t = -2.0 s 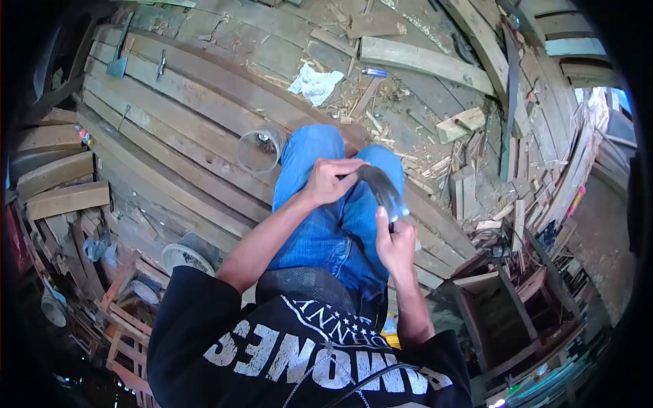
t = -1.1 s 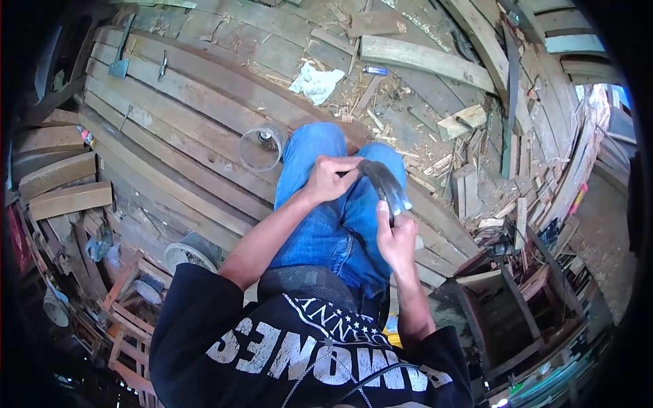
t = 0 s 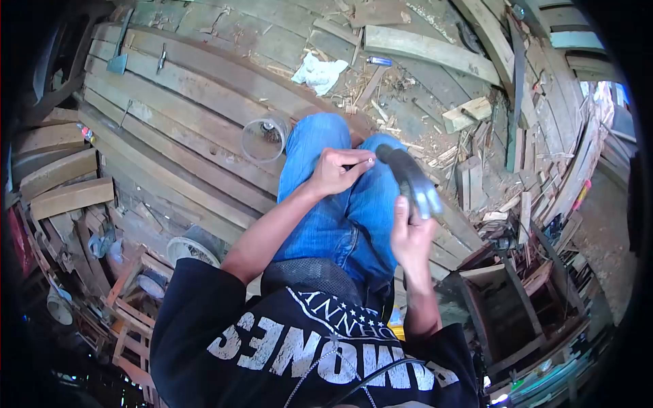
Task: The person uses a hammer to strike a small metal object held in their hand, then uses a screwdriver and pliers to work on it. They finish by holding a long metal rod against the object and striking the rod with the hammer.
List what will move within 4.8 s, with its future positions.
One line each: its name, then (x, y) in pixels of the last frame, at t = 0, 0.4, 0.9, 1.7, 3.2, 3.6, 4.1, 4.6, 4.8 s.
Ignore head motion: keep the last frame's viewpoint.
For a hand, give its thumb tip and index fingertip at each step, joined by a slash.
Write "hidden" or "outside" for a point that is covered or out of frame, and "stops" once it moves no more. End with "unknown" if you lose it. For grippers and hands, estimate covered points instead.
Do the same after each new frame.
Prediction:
claw hammer with black handle: (412, 196) (394, 192) (410, 199) (401, 197) (407, 200) (398, 196) (406, 195) (407, 189) (403, 189)
right hand: (393, 197)/(393, 212) (383, 197)/(388, 204) (391, 201)/(392, 208) (386, 203)/(389, 208) (400, 209)/(401, 230) (395, 204)/(388, 220) (398, 201)/(393, 217) (407, 193)/(401, 219) (398, 195)/(395, 220)

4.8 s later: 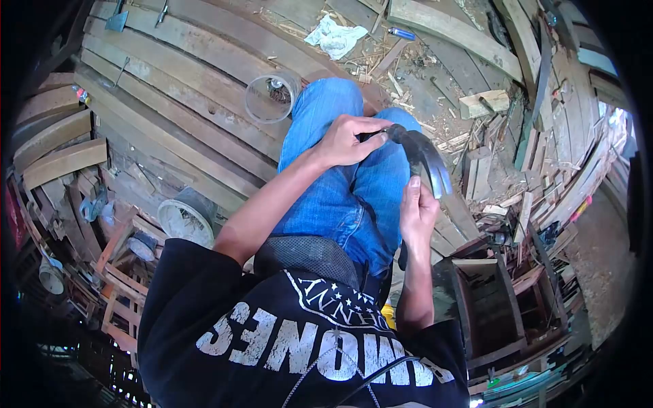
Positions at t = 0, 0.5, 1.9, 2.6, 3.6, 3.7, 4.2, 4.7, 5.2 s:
right hand: (414, 178)/(407, 203) (418, 178)/(408, 202) (405, 176)/(401, 184) (423, 179)/(415, 206) (408, 174)/(403, 191) (416, 173)/(409, 198) (406, 178)/(401, 188) (404, 179)/(403, 178) (408, 177)/(404, 193)

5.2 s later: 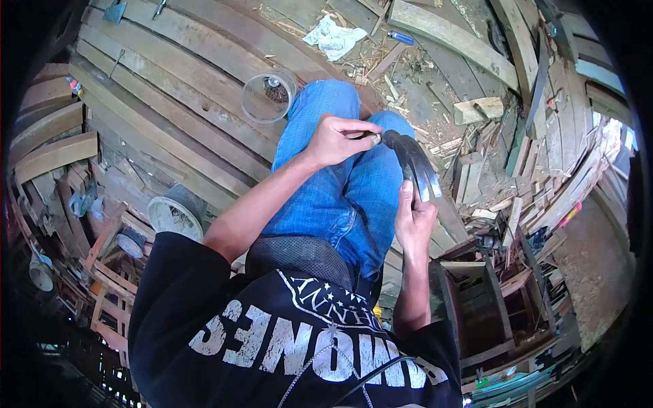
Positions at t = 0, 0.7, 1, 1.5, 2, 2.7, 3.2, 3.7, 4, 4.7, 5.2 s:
claw hammer with black handle: (413, 177) (411, 175) (416, 177) (411, 176) (423, 185) (423, 185) (416, 182) (419, 179) (419, 178) (435, 181) (426, 180)
left hand: (372, 142)/(377, 132) (375, 140)/(378, 134) (375, 141)/(381, 129) (375, 138)/(380, 128) (375, 141)/(380, 132) (376, 136)/(383, 128) (378, 140)/(382, 130) (383, 149)/(387, 130) (383, 149)/(386, 130) (387, 147)/(380, 126) (381, 148)/(384, 132)
right hand: (404, 182)/(399, 198) (399, 181)/(396, 194) (406, 183)/(399, 195) (400, 183)/(396, 194) (407, 190)/(399, 201) (414, 189)/(401, 205) (411, 186)/(403, 211) (427, 175)/(408, 204) (426, 175)/(406, 204) (445, 181)/(426, 208) (430, 183)/(418, 212)

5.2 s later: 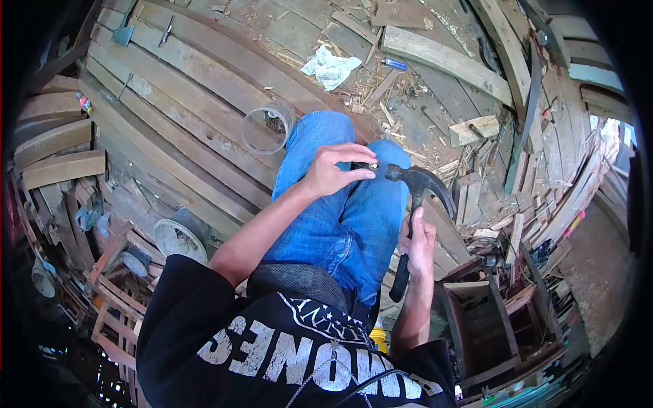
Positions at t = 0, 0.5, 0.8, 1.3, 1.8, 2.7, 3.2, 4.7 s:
claw hammer with black handle: (416, 206) (414, 198) (414, 200) (419, 195) (414, 192) (421, 189) (422, 187) (427, 190)
right hand: (420, 208)/(409, 236) (417, 199)/(408, 229) (416, 202)/(407, 232) (419, 198)/(411, 227) (415, 194)/(412, 224) (416, 192)/(418, 221) (420, 190)/(417, 218) (429, 191)/(425, 221)

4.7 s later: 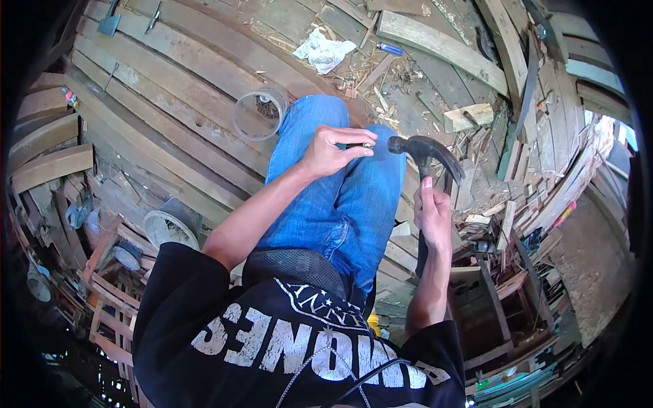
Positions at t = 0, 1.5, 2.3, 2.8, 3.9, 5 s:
claw hammer with black handle: (425, 177) (401, 180) (416, 177) (403, 179) (452, 187) (430, 194)
left hand: (370, 153)/(373, 143) (365, 153)/(367, 144) (366, 151)/(365, 143) (363, 151)/(354, 147) (366, 155)/(371, 143) (363, 157)/(366, 138)
right hand: (428, 179)/(423, 208) (405, 185)/(405, 209) (411, 181)/(407, 211) (408, 180)/(403, 212) (446, 188)/(436, 212) (420, 195)/(410, 213)

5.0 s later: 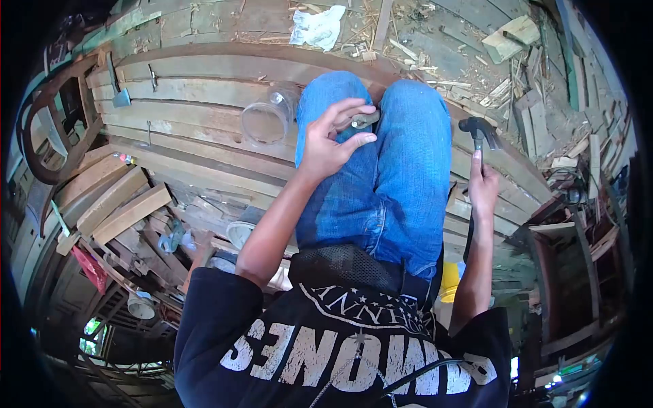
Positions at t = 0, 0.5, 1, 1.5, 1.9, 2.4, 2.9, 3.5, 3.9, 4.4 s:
claw hammer with black handle: (477, 153) (473, 180) (471, 183) (467, 201) (440, 210) (440, 210) (440, 210) (440, 210) hidden hidden
wooden handle with metal ferrule: (364, 119) (371, 114) (362, 215) (285, 338) (256, 346) (238, 325) (238, 334) (396, 210) (429, 187) (433, 192)
thin metal rod: hidden hidden hidden hidden hidden hidden (384, 42) (495, 130) (473, 214) (464, 219)
left hand: (369, 132)/(363, 109) (364, 121)/(365, 103) (320, 266)/(294, 211) (260, 377)/(232, 355) (243, 374)/(225, 361) (226, 337)/(215, 326) (237, 346)/(220, 334) (406, 209)/(414, 196) (432, 189)/(442, 177) (431, 192)/(448, 185)
right hand: (476, 153)/(471, 176) (468, 176)/(467, 187) (461, 174)/(464, 180) (465, 185)/(469, 187) (468, 135)/(473, 135) (359, 41)/(358, 32) (382, 47)/(385, 37) (477, 136)/(477, 128) (450, 212)/(455, 207) (450, 212)/(452, 210)

